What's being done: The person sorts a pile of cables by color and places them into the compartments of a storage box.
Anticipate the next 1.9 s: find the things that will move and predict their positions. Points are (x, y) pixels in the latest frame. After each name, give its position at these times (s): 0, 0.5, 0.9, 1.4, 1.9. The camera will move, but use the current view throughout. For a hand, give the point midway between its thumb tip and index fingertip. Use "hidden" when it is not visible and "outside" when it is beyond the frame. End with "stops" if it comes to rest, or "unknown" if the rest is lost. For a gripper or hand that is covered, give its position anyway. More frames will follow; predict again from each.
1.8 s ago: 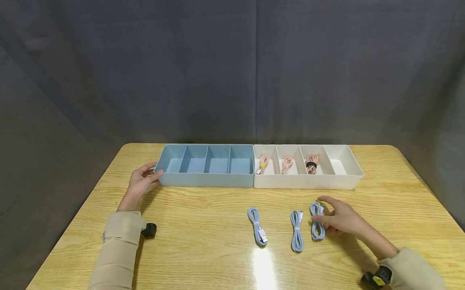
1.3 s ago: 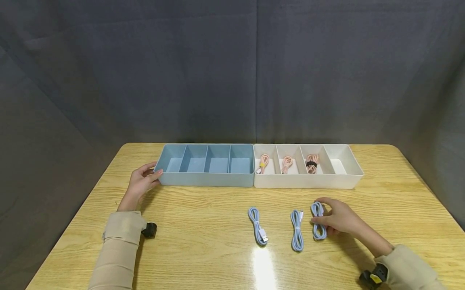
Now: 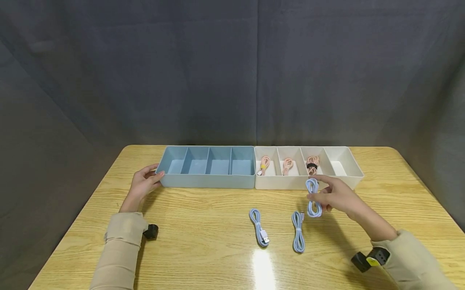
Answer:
light blue coiled cable with black strap: (313, 197) (301, 189) (293, 180) (284, 171) (274, 165)
right hand: (306, 184) (293, 176) (286, 169) (279, 161) (269, 156)

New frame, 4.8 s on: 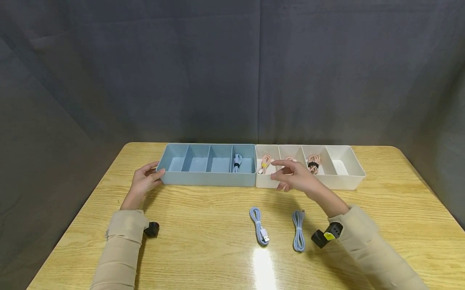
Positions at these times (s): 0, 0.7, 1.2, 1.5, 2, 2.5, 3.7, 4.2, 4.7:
light blue coiled cable: (299, 231) (299, 231) (299, 231) (299, 231) (299, 231) (299, 231) (298, 229) (294, 223) (290, 215)
right hand: (270, 169) (280, 181) (288, 191) (292, 196) (297, 201) (293, 204) (291, 210) (289, 204) (286, 198)

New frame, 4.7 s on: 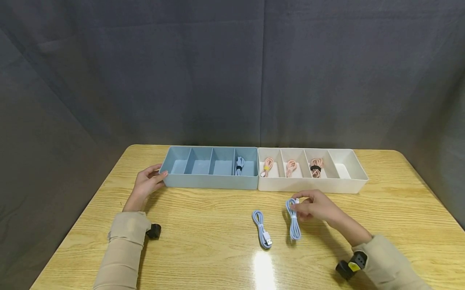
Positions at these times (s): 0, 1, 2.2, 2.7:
light blue coiled cable: (294, 218) (288, 195) (270, 175) (260, 167)
right hand: (288, 200) (284, 179) (268, 162) (261, 155)

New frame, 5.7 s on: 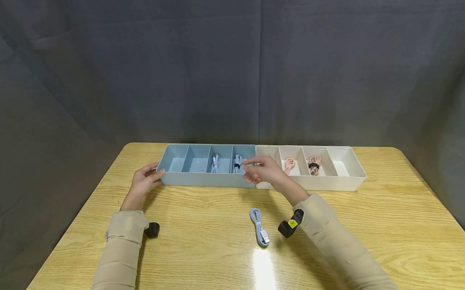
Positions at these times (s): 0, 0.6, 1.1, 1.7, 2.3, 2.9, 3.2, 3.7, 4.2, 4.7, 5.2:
light blue coiled cable with white USB plug: (259, 228) (259, 228) (259, 228) (259, 227) (259, 227) (256, 225) (255, 219) (250, 208) (244, 199) (237, 190) (232, 181)
right hand: (244, 166) (249, 182) (253, 196) (252, 210) (252, 213) (251, 210) (249, 204) (245, 194) (240, 185) (234, 176) (230, 168)

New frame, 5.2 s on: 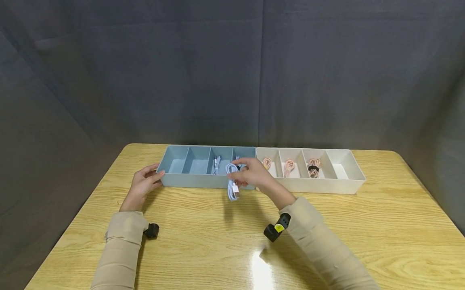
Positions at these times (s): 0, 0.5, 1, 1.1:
light blue coiled cable with white USB plug: (232, 182) (227, 173) (217, 163) (215, 161)
right hand: (230, 169) (225, 161) (218, 152) (217, 151)

